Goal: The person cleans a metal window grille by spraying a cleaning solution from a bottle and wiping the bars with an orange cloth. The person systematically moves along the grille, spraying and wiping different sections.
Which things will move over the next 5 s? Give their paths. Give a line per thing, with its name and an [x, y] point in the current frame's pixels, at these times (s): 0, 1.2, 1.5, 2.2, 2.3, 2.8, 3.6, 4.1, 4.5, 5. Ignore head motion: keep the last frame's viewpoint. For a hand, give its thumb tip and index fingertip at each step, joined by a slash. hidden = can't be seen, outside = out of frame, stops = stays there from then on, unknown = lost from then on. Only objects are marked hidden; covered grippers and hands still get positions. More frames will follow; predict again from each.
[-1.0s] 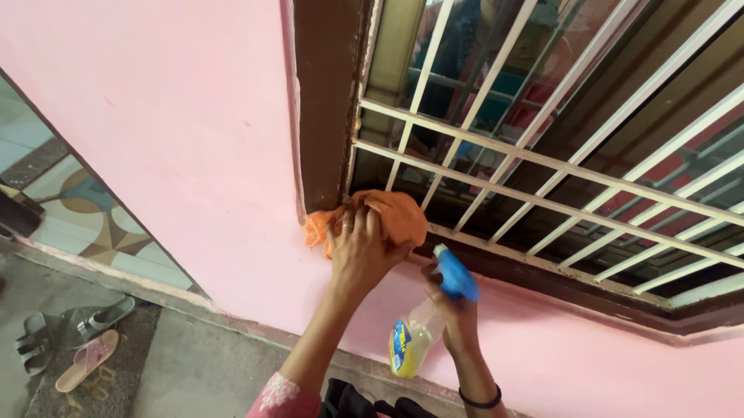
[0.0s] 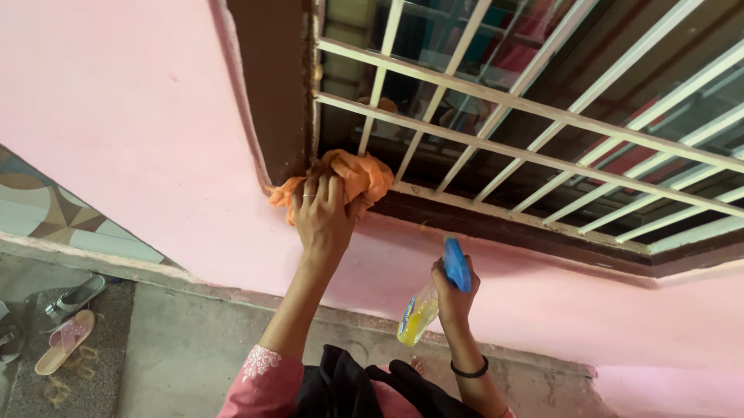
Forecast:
orange cloth: [339, 182] [410, 265] [437, 271] [515, 306] [527, 310] [579, 325] [563, 324] [504, 309] [433, 284] [318, 233]
spray bottle with blue trigger head: [435, 294] [456, 304] [478, 308] [546, 363] [556, 367] [611, 390] [573, 377] [526, 368] [457, 347] [350, 291]
left hand: [360, 192]/[338, 181] [438, 274]/[423, 262] [460, 287]/[450, 274] [514, 333]/[534, 320] [532, 335]/[553, 322] [575, 345]/[596, 335] [544, 350]/[574, 338] [509, 348]/[518, 327] [429, 317]/[438, 299] [330, 256]/[324, 233]
right hand: [435, 267]/[441, 266] [451, 296]/[458, 274] [473, 297]/[482, 283] [542, 350]/[566, 322] [552, 353]/[582, 327] [605, 379]/[644, 361] [567, 369]/[594, 340] [514, 355]/[541, 316] [448, 333]/[466, 295] [340, 285]/[341, 249]

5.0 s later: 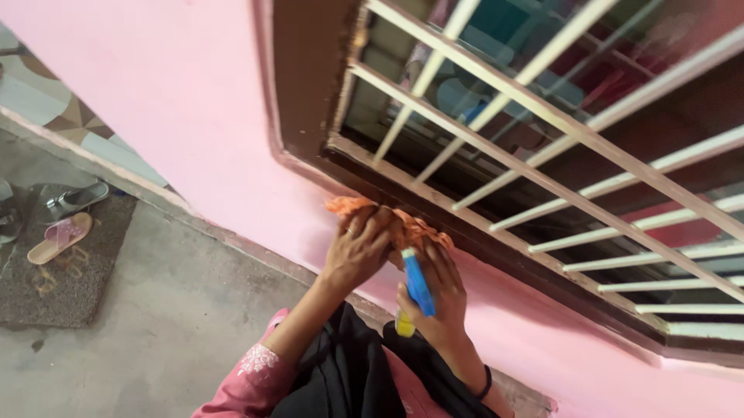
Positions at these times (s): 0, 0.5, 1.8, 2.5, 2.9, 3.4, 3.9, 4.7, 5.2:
orange cloth: [389, 222] [277, 150] [289, 159] [374, 212] [407, 235] [439, 257] [474, 276] [512, 274] [517, 266]
spray bottle with blue trigger head: [414, 295] [317, 218] [319, 212] [398, 267] [434, 290] [465, 312] [497, 337] [508, 356] [511, 328]
left hand: [391, 246]/[394, 222] [275, 172]/[281, 146] [299, 190]/[297, 160] [382, 241]/[385, 214] [419, 267]/[422, 245] [448, 290]/[454, 268] [473, 307]/[485, 285] [505, 309]/[528, 287] [509, 302]/[532, 274]
right hand: [402, 284]/[415, 248] [306, 216]/[303, 173] [312, 213]/[317, 178] [391, 261]/[401, 232] [427, 285]/[438, 254] [455, 305]/[470, 281] [484, 329]/[511, 301] [499, 334]/[531, 315] [506, 318]/[535, 292]

